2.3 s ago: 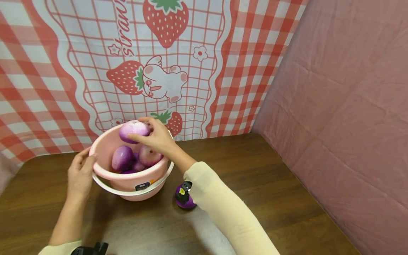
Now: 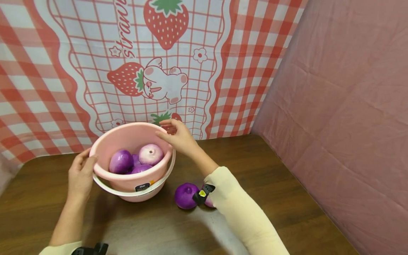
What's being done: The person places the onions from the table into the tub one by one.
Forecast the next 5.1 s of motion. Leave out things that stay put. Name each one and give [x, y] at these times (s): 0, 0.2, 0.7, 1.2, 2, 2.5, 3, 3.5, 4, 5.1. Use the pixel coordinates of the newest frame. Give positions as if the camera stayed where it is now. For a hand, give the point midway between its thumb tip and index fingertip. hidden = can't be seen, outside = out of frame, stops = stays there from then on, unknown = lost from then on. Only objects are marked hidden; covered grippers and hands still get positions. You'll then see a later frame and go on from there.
pale purple and white onion: [210, 201] [210, 201] [210, 201] [210, 201] [212, 193] [213, 193] [214, 189] [214, 182] [213, 171] [210, 152]
right hand: [163, 129] [170, 132] [183, 150] [196, 166] [210, 187] [211, 189] [213, 184] [214, 176] [213, 165] [213, 144]

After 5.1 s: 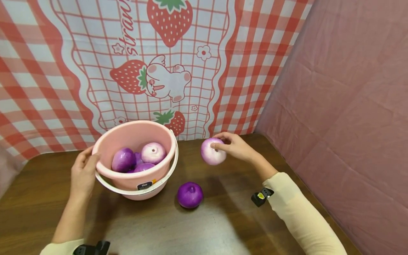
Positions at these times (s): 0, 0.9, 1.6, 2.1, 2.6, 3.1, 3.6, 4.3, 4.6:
pale purple and white onion: [214, 152] [208, 141] [200, 135] [191, 131] [180, 130] [169, 129] [161, 127] [147, 128] [124, 163]
right hand: [217, 143] [212, 131] [205, 126] [197, 121] [186, 119] [176, 118] [167, 117] [155, 117] [157, 116]

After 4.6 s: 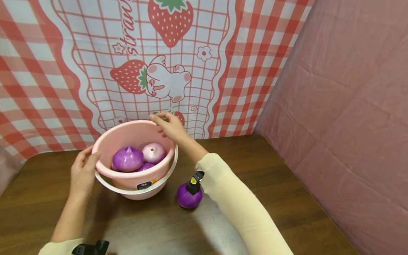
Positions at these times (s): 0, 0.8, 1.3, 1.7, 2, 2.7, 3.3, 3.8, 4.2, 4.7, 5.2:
right hand: [157, 116] [168, 115] [178, 120] [183, 126] [187, 131] [188, 143] [188, 160] [187, 178] [189, 186] [189, 193] [190, 193]

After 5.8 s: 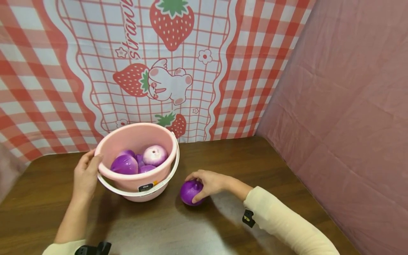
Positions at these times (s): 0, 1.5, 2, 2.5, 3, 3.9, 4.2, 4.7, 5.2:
dark purple onion: [193, 193] [193, 166] [191, 154] [187, 145] [180, 136] [160, 134] [154, 133] [145, 133] [145, 134]
right hand: [193, 191] [194, 163] [194, 151] [191, 140] [185, 131] [166, 129] [160, 128] [151, 129] [151, 128]

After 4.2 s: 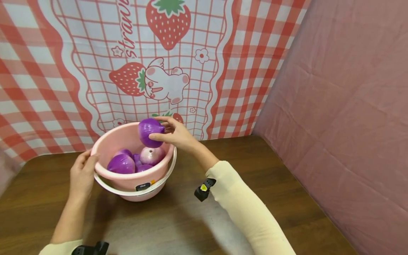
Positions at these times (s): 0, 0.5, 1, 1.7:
dark purple onion: [151, 132] [142, 132] [142, 133] [138, 150]
right hand: [157, 127] [148, 128] [148, 128] [168, 122]

